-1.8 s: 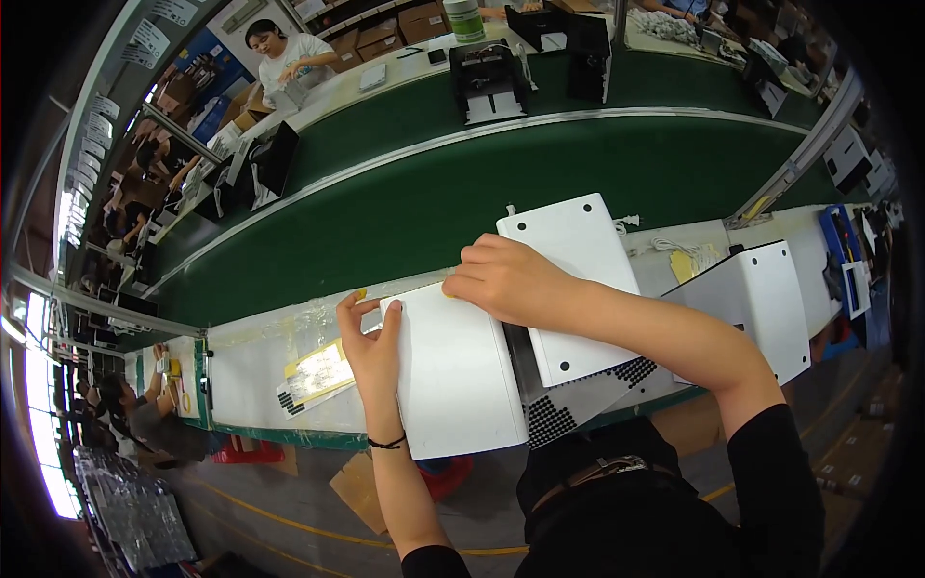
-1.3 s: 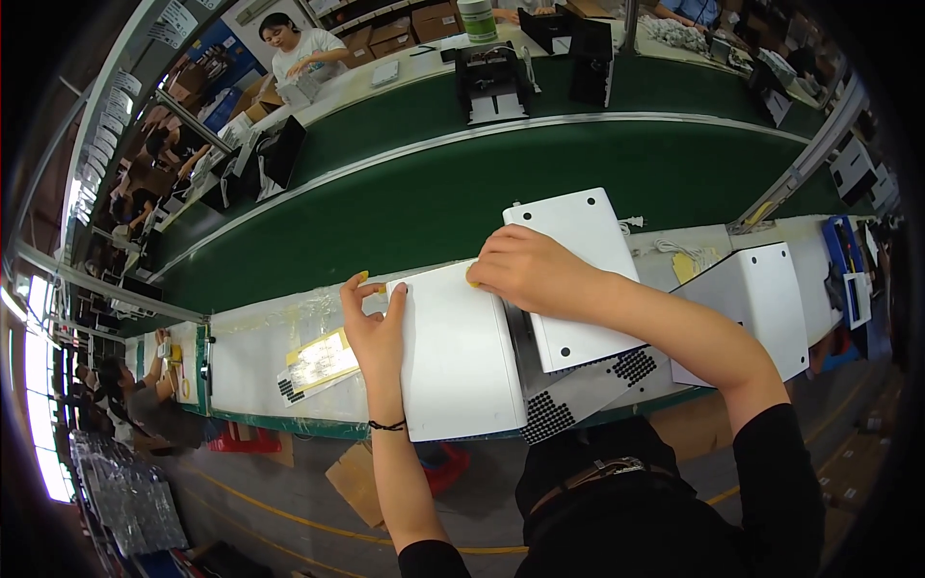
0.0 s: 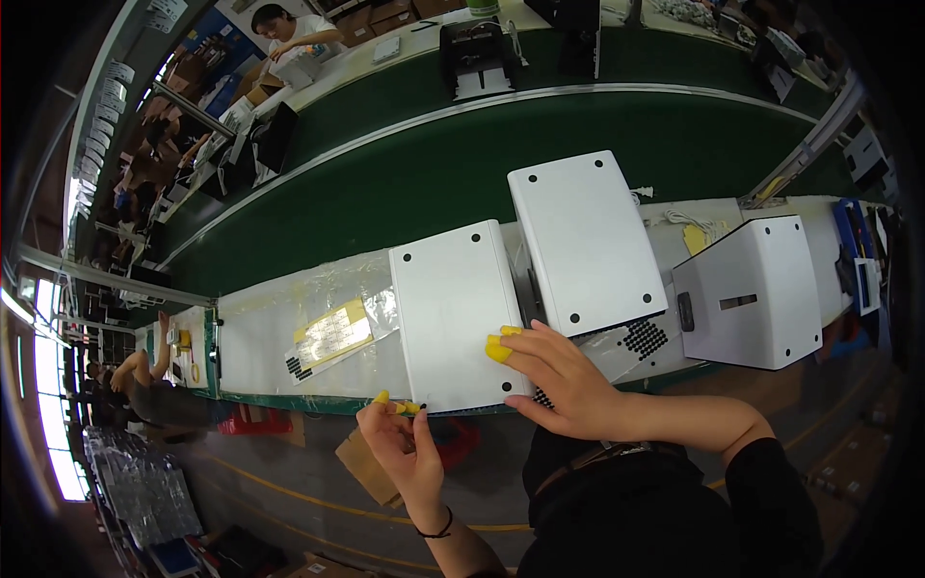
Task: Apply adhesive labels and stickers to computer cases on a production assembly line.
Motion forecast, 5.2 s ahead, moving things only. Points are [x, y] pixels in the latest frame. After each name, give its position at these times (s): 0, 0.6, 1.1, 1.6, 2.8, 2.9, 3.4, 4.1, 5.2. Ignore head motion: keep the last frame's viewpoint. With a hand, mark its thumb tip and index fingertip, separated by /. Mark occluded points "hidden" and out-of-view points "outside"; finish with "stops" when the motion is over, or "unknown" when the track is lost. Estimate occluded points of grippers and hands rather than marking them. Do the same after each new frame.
white computer case: [752, 293] [752, 293] [752, 293] [752, 293] [773, 290] [768, 291] [747, 293] [739, 294] [778, 281]
yellow sheet of silver labels: [699, 236] [699, 236] [699, 236] [699, 236] [699, 236] [699, 236] [699, 236] [756, 259] [761, 326]
left hand: [422, 417]/[383, 399] [423, 408]/[406, 398] [422, 425]/[402, 420] [525, 418]/[531, 420] [806, 314]/[813, 298] [806, 323]/[808, 310] [762, 344]/[768, 331] [779, 336]/[790, 312] [786, 320]/[797, 265]
right hand: [516, 396]/[501, 361] [509, 390]/[480, 361] [504, 421]/[523, 413] [607, 386]/[619, 372] [717, 311]/[735, 298] [712, 309]/[733, 298] [704, 298]/[733, 287] [779, 274]/[775, 274] [824, 325]/[821, 322]

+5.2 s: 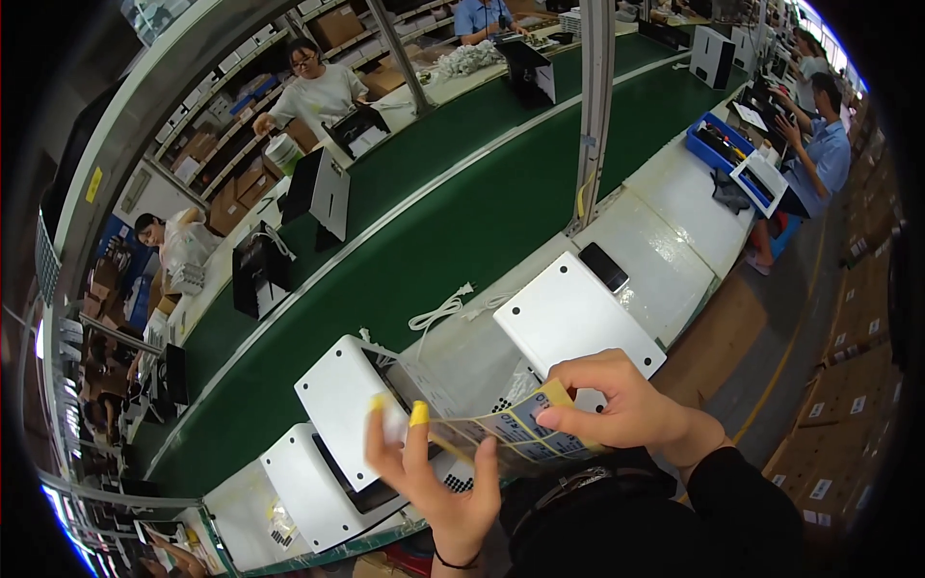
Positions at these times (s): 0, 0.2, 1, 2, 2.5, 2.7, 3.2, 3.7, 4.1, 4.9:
yellow sheet of silver labels: [509, 429] [501, 453] [541, 414] [544, 405] [553, 427] [572, 436] [533, 431] [533, 423] [533, 424] [504, 431]
silver label sticker: hidden hidden hidden hidden [626, 313] [613, 308] [604, 312] [603, 310] stops
left hand: [481, 443]/[418, 416] [509, 445]/[451, 411] [532, 419]/[523, 389] [557, 392]/[533, 361] [544, 388]/[520, 370] [550, 387]/[524, 375] [513, 390]/[494, 380] [516, 378]/[490, 364] [518, 378]/[492, 365] [531, 402]/[480, 376]
right hand: [542, 426]/[548, 416] [531, 454]/[520, 440] [545, 430]/[552, 418] [596, 394]/[585, 368] [636, 301]/[637, 294] [615, 302]/[604, 287] [597, 307]/[586, 289] [596, 306]/[584, 289] [594, 303]/[580, 287] [580, 284]/[568, 249]

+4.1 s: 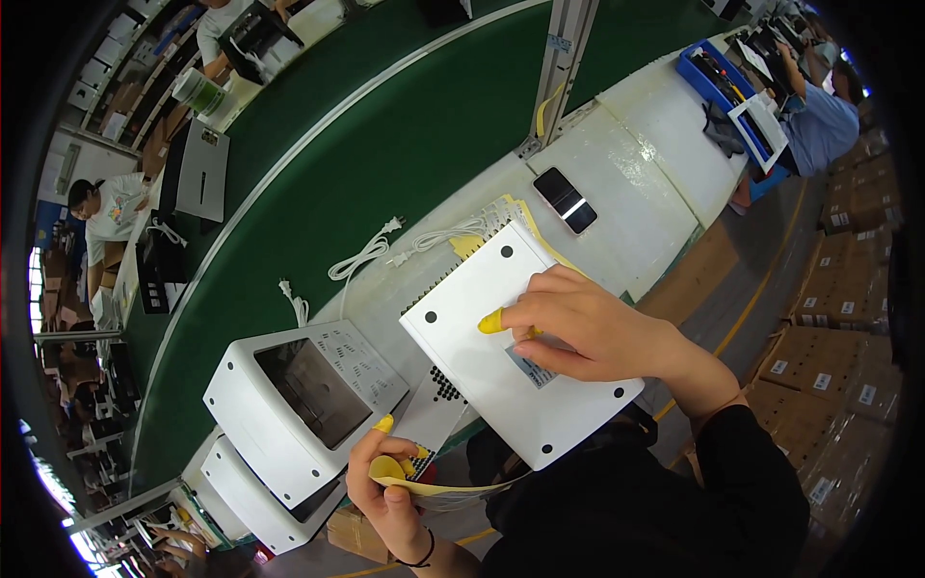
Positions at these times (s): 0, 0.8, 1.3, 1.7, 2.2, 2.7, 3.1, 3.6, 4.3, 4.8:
yellow sheet of silver labels: [437, 488] [401, 506] [402, 532] [384, 542] [342, 515] [349, 510] [342, 501] [346, 525] [344, 551] [340, 557]
left hand: [396, 492]/[380, 425] [416, 510]/[357, 466] [436, 513]/[370, 493] [405, 530]/[375, 512] [361, 521]/[338, 505] [355, 507]/[339, 490] [348, 505]/[332, 491] [365, 528]/[345, 506] [337, 547]/[323, 510] [315, 555]/[326, 513]
right hand: [524, 347]/[502, 329] [499, 335]/[480, 287] [437, 540]/[435, 528] [391, 541]/[387, 537] [345, 547]/[327, 539] [358, 520]/[334, 506] [352, 526]/[330, 505] [341, 520]/[336, 517] [340, 540]/[333, 542] [338, 544]/[347, 551]

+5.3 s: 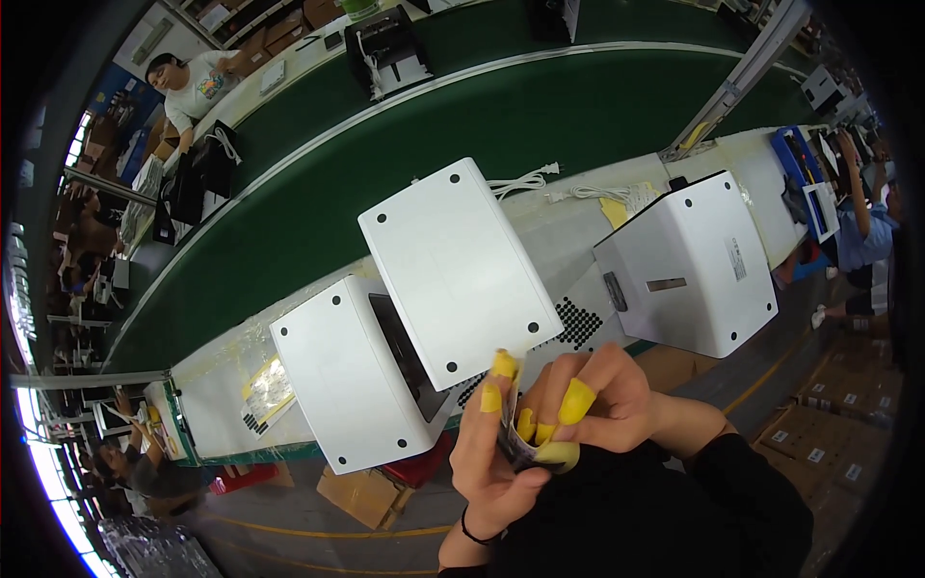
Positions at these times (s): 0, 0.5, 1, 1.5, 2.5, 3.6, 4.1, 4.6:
yellow sheet of silver labels: [538, 445] [544, 412] [530, 415] [542, 450] [532, 440] [491, 469] [505, 444] [493, 393]
left hand: [524, 460]/[490, 383] [569, 443]/[542, 404] [537, 429]/[502, 391] [551, 460]/[537, 427] [550, 444]/[524, 460] [481, 452]/[515, 411] [482, 447]/[462, 454] [471, 395]/[466, 391]
right hand: [554, 436]/[579, 418] [585, 405]/[609, 364] [547, 427]/[562, 392] [554, 464]/[572, 446] [556, 424]/[548, 424] [511, 463]/[520, 473] [476, 272]/[447, 264] [447, 278]/[398, 276]

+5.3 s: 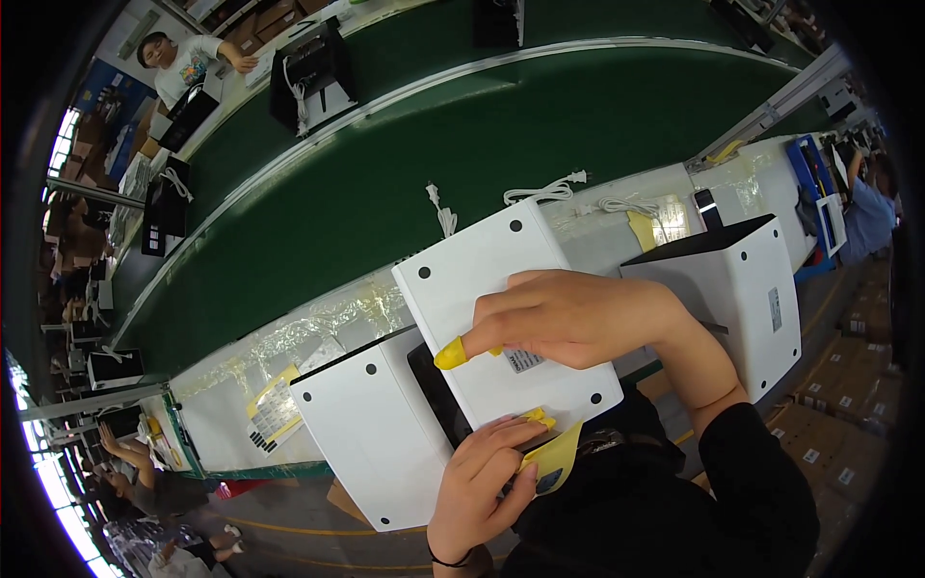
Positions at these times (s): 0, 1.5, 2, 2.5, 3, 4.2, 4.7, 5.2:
yellow sheet of silver labels: [552, 461] [579, 435] [582, 427] [560, 458] [545, 508] [595, 515] [471, 541] [404, 558]
silver label sticker: [523, 354] hidden hidden [512, 334] stops
left hand: [535, 462]/[520, 469] [555, 438]/[545, 439] [551, 432]/[542, 434] [537, 451]/[528, 451] [517, 535]/[495, 509] [585, 525]/[577, 516] [476, 572]/[447, 523] [343, 555]/[345, 495]
right hand: [513, 350]/[469, 358] [528, 363]/[470, 374] [508, 360]/[452, 359] [510, 248]/[502, 188] [567, 527]/[556, 504] [618, 545]/[661, 508] outside/[453, 563] [393, 565]/[382, 564]

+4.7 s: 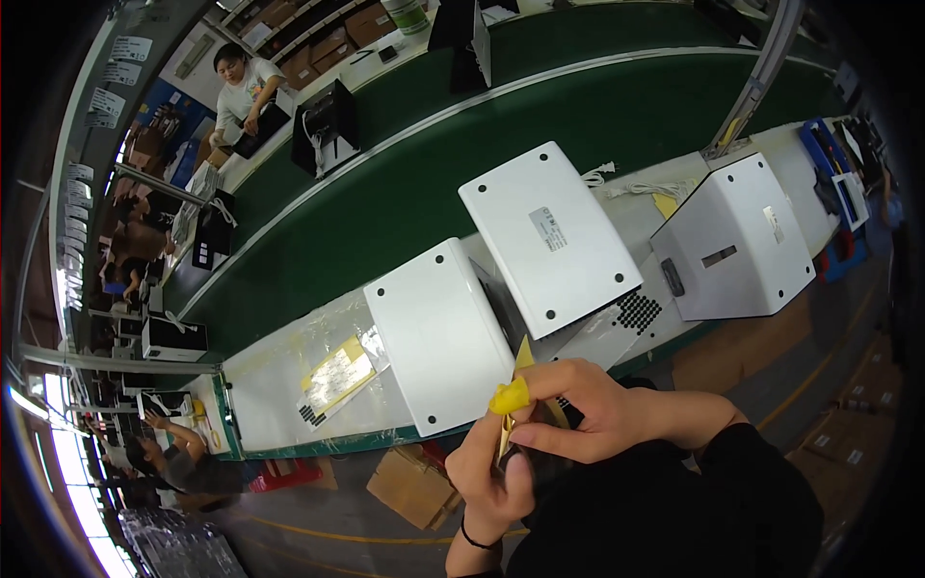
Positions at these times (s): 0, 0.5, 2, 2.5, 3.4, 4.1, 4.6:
white computer case: [441, 337] [441, 337] [441, 337] [441, 337] [433, 321] [395, 318] [338, 199]
yellow sheet of silver labels: [520, 397] [452, 437] [452, 452] [451, 453] [455, 421] [388, 427] [383, 407]
silver label sticker: hidden hidden [446, 354] [445, 355] hidden [386, 325] [386, 325]
left hand: [524, 448]/[498, 400] [389, 435]/[402, 384] [438, 445]/[426, 412] [437, 447]/[425, 413] [489, 380]/[457, 367] [344, 416]/[349, 402] [345, 425]/[348, 408]
right hand: [519, 444]/[503, 400] [439, 445]/[429, 430] [431, 347]/[410, 334] [431, 353]/[410, 342] [478, 326]/[489, 270] [386, 291]/[388, 290] [337, 160]/[334, 166]

